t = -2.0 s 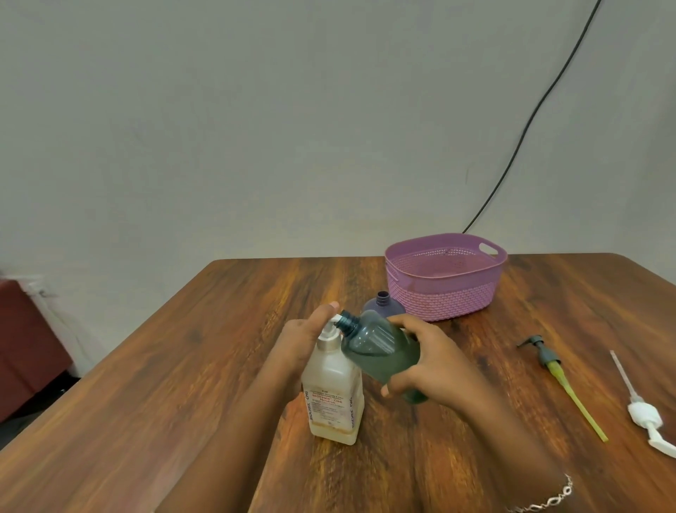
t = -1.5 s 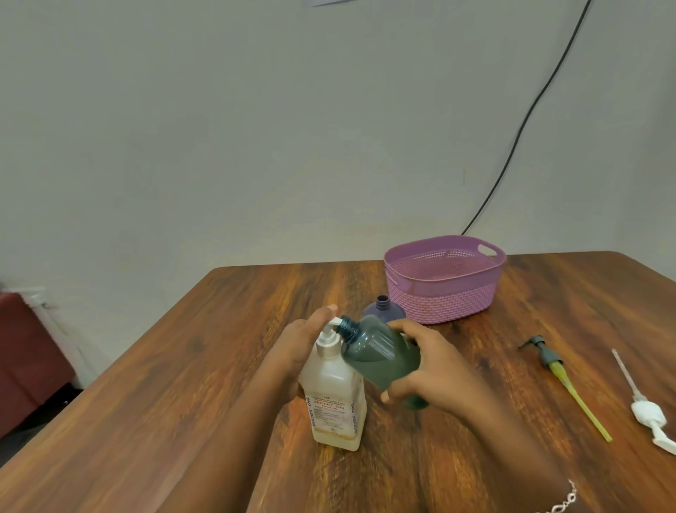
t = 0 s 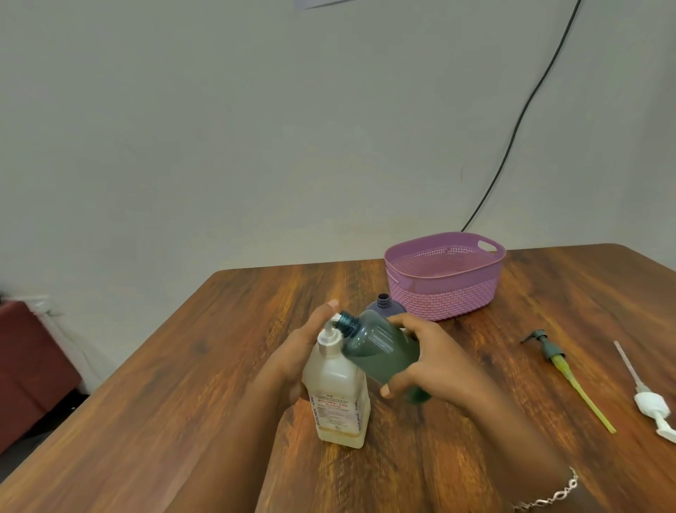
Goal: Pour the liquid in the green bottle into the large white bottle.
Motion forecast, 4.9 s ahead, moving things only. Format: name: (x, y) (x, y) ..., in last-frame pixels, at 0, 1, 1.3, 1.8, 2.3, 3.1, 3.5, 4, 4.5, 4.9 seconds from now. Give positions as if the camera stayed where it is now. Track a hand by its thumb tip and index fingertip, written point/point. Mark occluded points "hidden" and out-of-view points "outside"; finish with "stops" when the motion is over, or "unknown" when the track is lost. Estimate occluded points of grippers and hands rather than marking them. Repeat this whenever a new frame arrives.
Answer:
dark green translucent bottle: (384, 354) (387, 353) (384, 361) (385, 360) (385, 357) (386, 356) (386, 358) (385, 357) (389, 368) (397, 375)
left hand: (335, 301)/(356, 331) (339, 299)/(358, 330) (343, 308)/(351, 334) (341, 301)/(353, 333) (341, 299)/(350, 329) (345, 299)/(341, 335) (342, 304)/(341, 338) (343, 298)/(341, 335) (320, 288)/(339, 327) (381, 386)/(336, 341)
right hand: (381, 391)/(374, 321) (380, 389)/(375, 322) (376, 395)/(372, 328) (378, 397)/(374, 331) (379, 393)/(376, 327) (379, 394)/(375, 325) (380, 397)/(377, 325) (381, 394)/(378, 325) (378, 407)/(378, 341) (387, 410)/(388, 347)

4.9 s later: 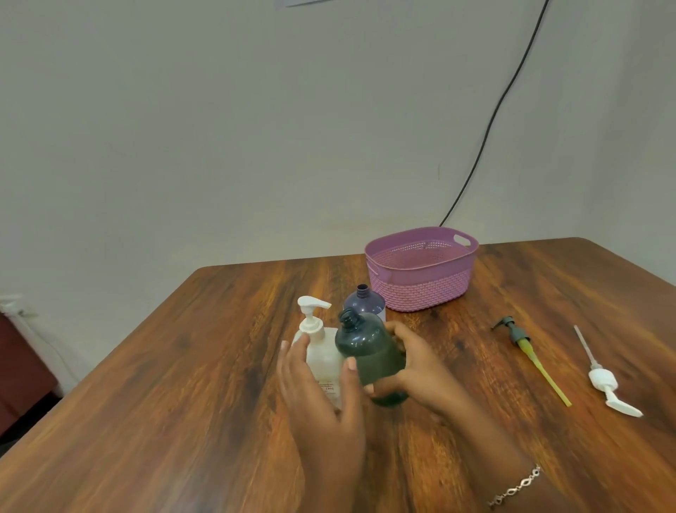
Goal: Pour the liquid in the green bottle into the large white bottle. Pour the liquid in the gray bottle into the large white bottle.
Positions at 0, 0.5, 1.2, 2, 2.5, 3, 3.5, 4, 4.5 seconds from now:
dark green translucent bottle: (373, 358) (404, 366) (524, 360) (545, 361) stops
gray bottle with purple top: (365, 308) (365, 308) (365, 308) (365, 308) (365, 308) (365, 308) (365, 308) (365, 322) (378, 324)
left hand: (355, 363)/(314, 326) (424, 373)/(391, 335) (553, 382)/(510, 335) (548, 380)/(521, 337) (541, 375)/(505, 326) (455, 375)/(440, 327) (356, 358)/(323, 320) (325, 347)/(283, 318) (277, 286)/(282, 279)
right hand: (363, 390)/(365, 332) (398, 398)/(400, 337) (502, 384)/(515, 332) (527, 391)/(540, 337) (546, 382)/(579, 317) (459, 366)/(481, 310) (370, 340)/(394, 294) (346, 335)/(386, 292) (362, 335)/(388, 298)

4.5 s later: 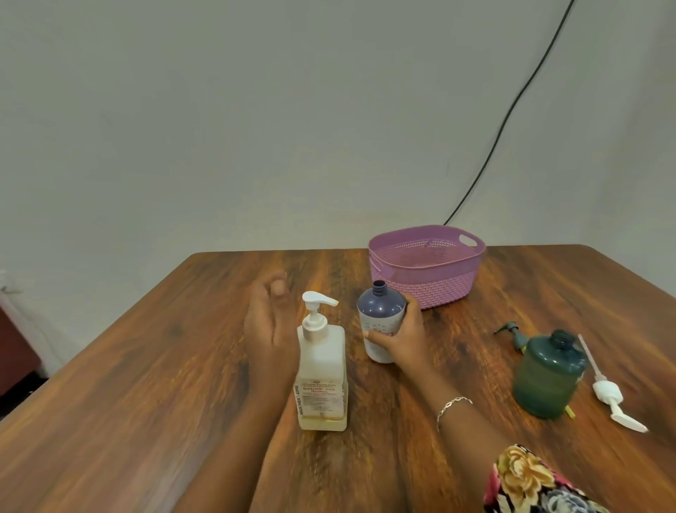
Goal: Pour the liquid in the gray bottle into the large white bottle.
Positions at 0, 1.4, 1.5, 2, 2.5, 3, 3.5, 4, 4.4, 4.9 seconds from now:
left hand: (283, 279)/(287, 271) (346, 266)/(331, 292) (344, 260)/(328, 294) (332, 264)/(316, 290) (323, 266)/(310, 299) (316, 264)/(302, 290) (316, 268)/(306, 289) (317, 265)/(305, 290) (323, 259)/(307, 292) (322, 260)/(309, 294)
right hand: (364, 333)/(393, 296) (365, 361)/(373, 290) (366, 360)/(374, 286) (358, 357)/(360, 282) (360, 356)/(361, 281) (361, 359)/(360, 283) (362, 360)/(357, 284) (360, 358)/(358, 280) stops

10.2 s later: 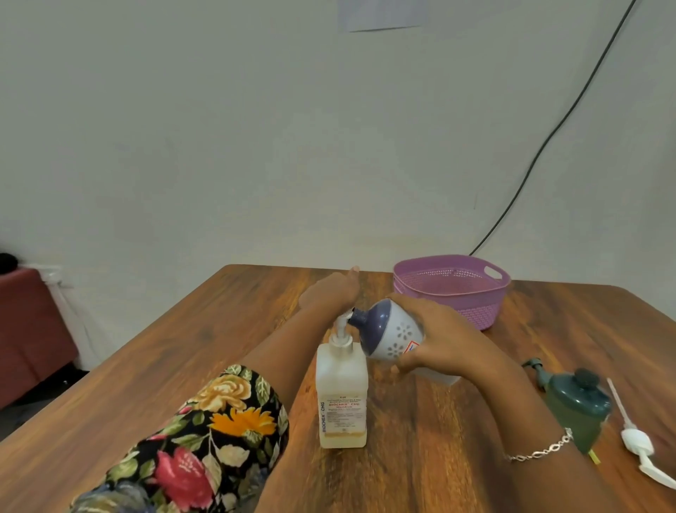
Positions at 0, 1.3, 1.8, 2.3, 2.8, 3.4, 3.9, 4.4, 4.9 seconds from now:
left hand: (353, 267)/(340, 299) (356, 269)/(346, 307) (358, 265)/(346, 300) (360, 255)/(345, 283) (357, 248)/(347, 280) (362, 254)/(347, 282) stops
right hand: (388, 368)/(378, 304) (391, 370)/(379, 298) (390, 367)/(380, 294) (392, 364)/(383, 290) (390, 363)/(381, 292) (392, 363)/(383, 291) (392, 353)/(385, 280) (386, 355)/(392, 284) (378, 369)/(393, 308)

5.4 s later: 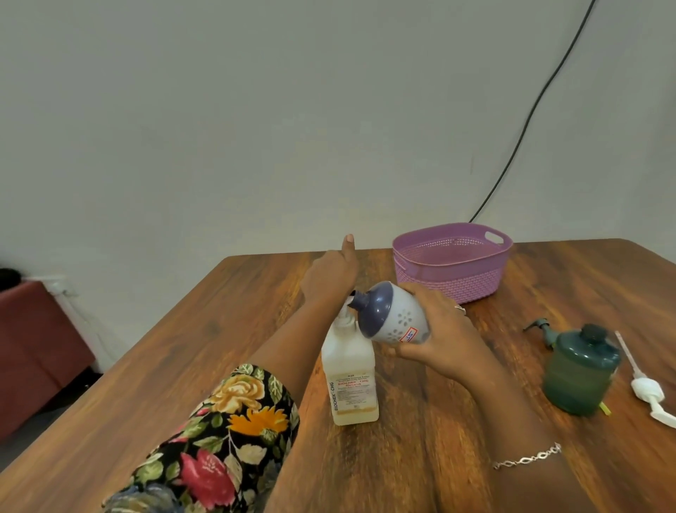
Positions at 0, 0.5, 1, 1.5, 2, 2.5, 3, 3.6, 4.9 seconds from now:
left hand: (350, 234)/(345, 268) (350, 235)/(345, 274) (354, 240)/(344, 279) (350, 238)/(345, 276) (346, 236)/(345, 275) (340, 249)/(340, 272) (343, 264)/(340, 278) (340, 251)/(336, 269) (344, 239)/(332, 260)

